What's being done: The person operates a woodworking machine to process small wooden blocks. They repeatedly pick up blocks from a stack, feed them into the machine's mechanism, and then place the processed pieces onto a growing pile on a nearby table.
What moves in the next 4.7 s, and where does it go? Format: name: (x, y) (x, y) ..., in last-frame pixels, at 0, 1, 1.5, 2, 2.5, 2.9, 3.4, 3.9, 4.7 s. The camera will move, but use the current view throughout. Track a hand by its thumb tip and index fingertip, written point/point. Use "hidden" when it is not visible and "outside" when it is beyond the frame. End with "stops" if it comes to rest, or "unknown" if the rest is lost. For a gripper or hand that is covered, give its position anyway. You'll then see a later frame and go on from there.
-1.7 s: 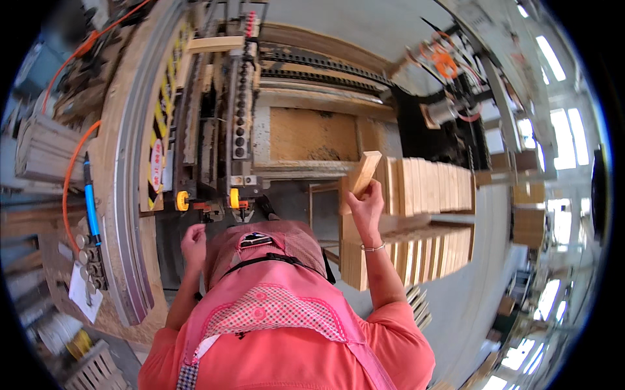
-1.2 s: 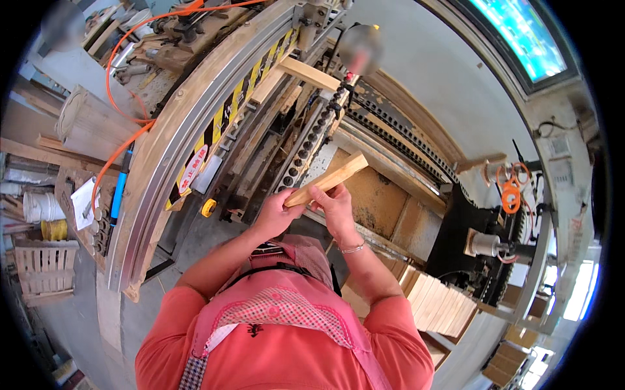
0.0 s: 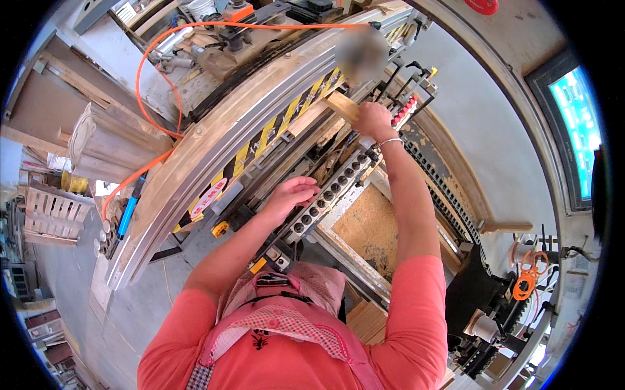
wooden block with drilled holes: (347, 111) (289, 220) (276, 231) (278, 233) (278, 233) (279, 233) (278, 233) (274, 217) (293, 220)
pair of light wooden blocks: (349, 108) (350, 169) (353, 109) (358, 119) (352, 114) (355, 117) (349, 113) (372, 141) (312, 237)
left hand: (311, 191)/(315, 182) (300, 229)/(302, 212) (291, 235)/(290, 227) (293, 236)/(291, 230) (292, 236)/(290, 230) (292, 237)/(291, 230) (292, 238)/(291, 230) (288, 211)/(293, 208) (308, 212)/(318, 201)
right hand: (357, 125)/(366, 118) (354, 197)/(366, 181) (357, 129)/(366, 116) (364, 114)/(374, 115) (350, 127)/(364, 119) (349, 125)/(364, 118) (350, 125)/(359, 115) (378, 140)/(370, 131) (322, 255)/(303, 246)

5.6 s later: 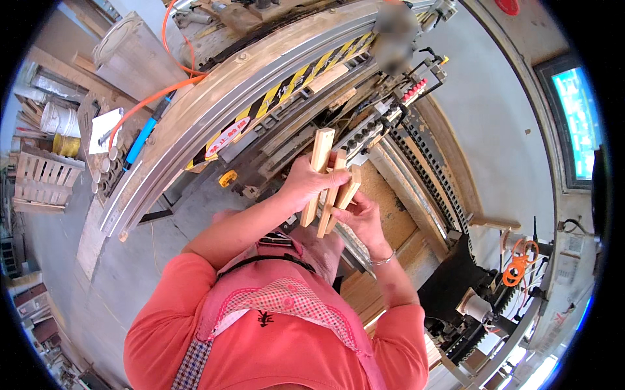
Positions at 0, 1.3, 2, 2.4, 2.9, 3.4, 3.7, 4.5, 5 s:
wooden block with drilled holes: (316, 175) (346, 175) (347, 167) (319, 197) (314, 197) (306, 194) (305, 196) (300, 196) (293, 194)
pair of light wooden blocks: (338, 197) (354, 210) (352, 200) (352, 187) (346, 185) (344, 179) (340, 183) (337, 192) (327, 185)
left hand: (347, 179)/(342, 160) (365, 196)/(359, 165) (362, 187)/(356, 150) (345, 204)/(347, 180) (337, 206)/(339, 181) (326, 190)/(335, 181) (323, 183)/(336, 182) (316, 178)/(328, 177) (306, 176)/(319, 171)
right hand: (332, 212)/(336, 189) (364, 214)/(348, 188) (358, 200)/(350, 181) (349, 186)/(353, 176) (339, 184)/(351, 172) (346, 195)/(367, 175) (346, 199)/(363, 175) (350, 207)/(343, 186) (339, 206)/(344, 182)

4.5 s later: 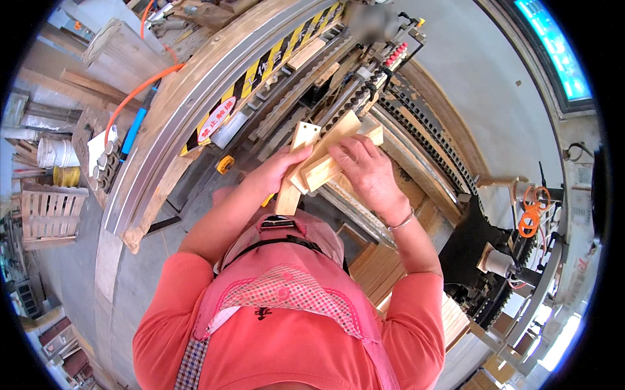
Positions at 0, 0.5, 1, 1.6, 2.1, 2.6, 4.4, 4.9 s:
wooden block with drilled holes: (296, 168) (289, 168) (300, 166) (303, 172) (287, 163) (283, 174) (292, 182) (290, 183)
pair of light wooden blocks: (332, 156) (321, 151) (334, 146) (336, 160) (376, 123) (355, 53) (342, 52) (341, 51)
left hand: (308, 147)/(322, 145) (298, 147)/(312, 143) (319, 155)/(324, 146) (329, 167)/(335, 158) (296, 141)/(308, 143) (289, 162)/(290, 155) (302, 179)/(301, 170) (300, 180)/(300, 172)
right hand: (347, 169)/(335, 148) (336, 169)/(336, 143) (335, 136)/(339, 136) (349, 171)/(335, 152) (374, 134)/(371, 116) (359, 64)/(363, 55) (343, 65)/(358, 60) (341, 63)/(354, 57)

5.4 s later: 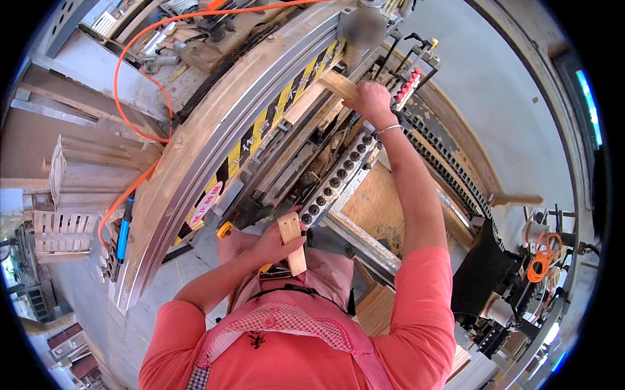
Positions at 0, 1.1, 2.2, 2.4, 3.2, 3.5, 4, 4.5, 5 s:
wooden block with drilled holes: (292, 244) (292, 244) (291, 243) (291, 243) (292, 244) (292, 243) (292, 243) (271, 248) (269, 262)
left hand: (302, 241)/(302, 231) (302, 241)/(302, 230) (300, 242)/(301, 231) (301, 241)/(301, 230) (302, 242)/(300, 230) (301, 241)/(301, 229) (302, 239)/(302, 229) (277, 239)/(281, 236) (270, 263)/(280, 257)

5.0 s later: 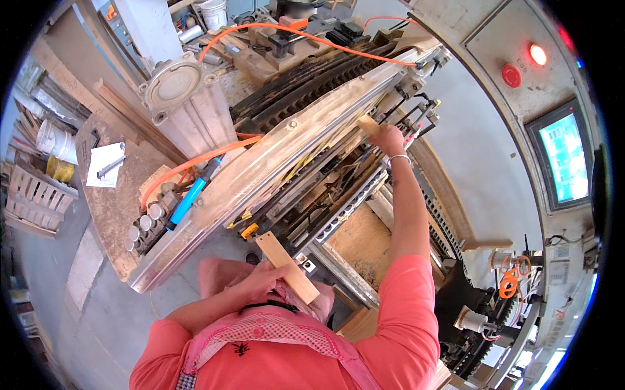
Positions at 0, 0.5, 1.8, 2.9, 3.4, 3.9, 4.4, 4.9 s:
wooden block with drilled holes: (287, 267) (299, 249) (302, 250) (304, 246) (285, 255) (213, 277) (148, 226) (148, 213)
left hand: (290, 267)/(296, 264) (294, 254)/(294, 252) (294, 258)/(294, 256) (291, 255)/(291, 254) (277, 259)/(281, 255) (223, 275)/(216, 264) (155, 229)/(152, 222) (163, 218)/(165, 217)
right hand: (368, 139)/(380, 135) (367, 139)/(377, 136) (373, 139)/(382, 134) (374, 138)/(382, 135) (374, 136)/(384, 133) (377, 132)/(387, 130) (386, 168)/(392, 162) (381, 271)/(382, 267)

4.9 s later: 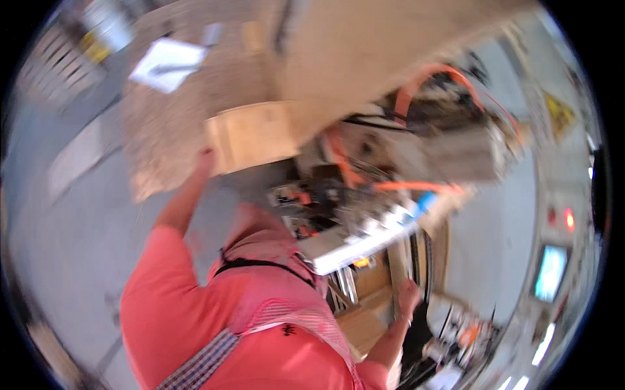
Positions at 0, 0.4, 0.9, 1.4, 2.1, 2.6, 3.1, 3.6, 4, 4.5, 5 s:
pair of light wooden blocks: (463, 195) (463, 195) (463, 195) (463, 195) (463, 195) (463, 195) (463, 195) (452, 208) (418, 234) (399, 242) (401, 242)
light wooden block: hidden outside outside outside outside (446, 286) (450, 175) (454, 206) (451, 198) (446, 175) (448, 179)
left hand: (213, 151)/(215, 150) (211, 141)/(208, 142) (225, 194)/(222, 192) (246, 182)/(249, 183) (239, 195)/(243, 191) (284, 213)/(288, 211) (333, 245)/(335, 239) (421, 232)/(420, 219) (410, 237)/(411, 225) (387, 246)/(390, 234) (387, 248)/(391, 234)
right hand: (401, 286)/(402, 283) (355, 300)/(360, 300) (335, 331)/(335, 333) (312, 384)/(314, 386) (307, 382)/(312, 389) (416, 288)/(431, 284) (447, 190)/(453, 189) (445, 225)/(449, 219) (445, 218)/(451, 213) (443, 188)/(451, 187) (445, 188)/(452, 192)

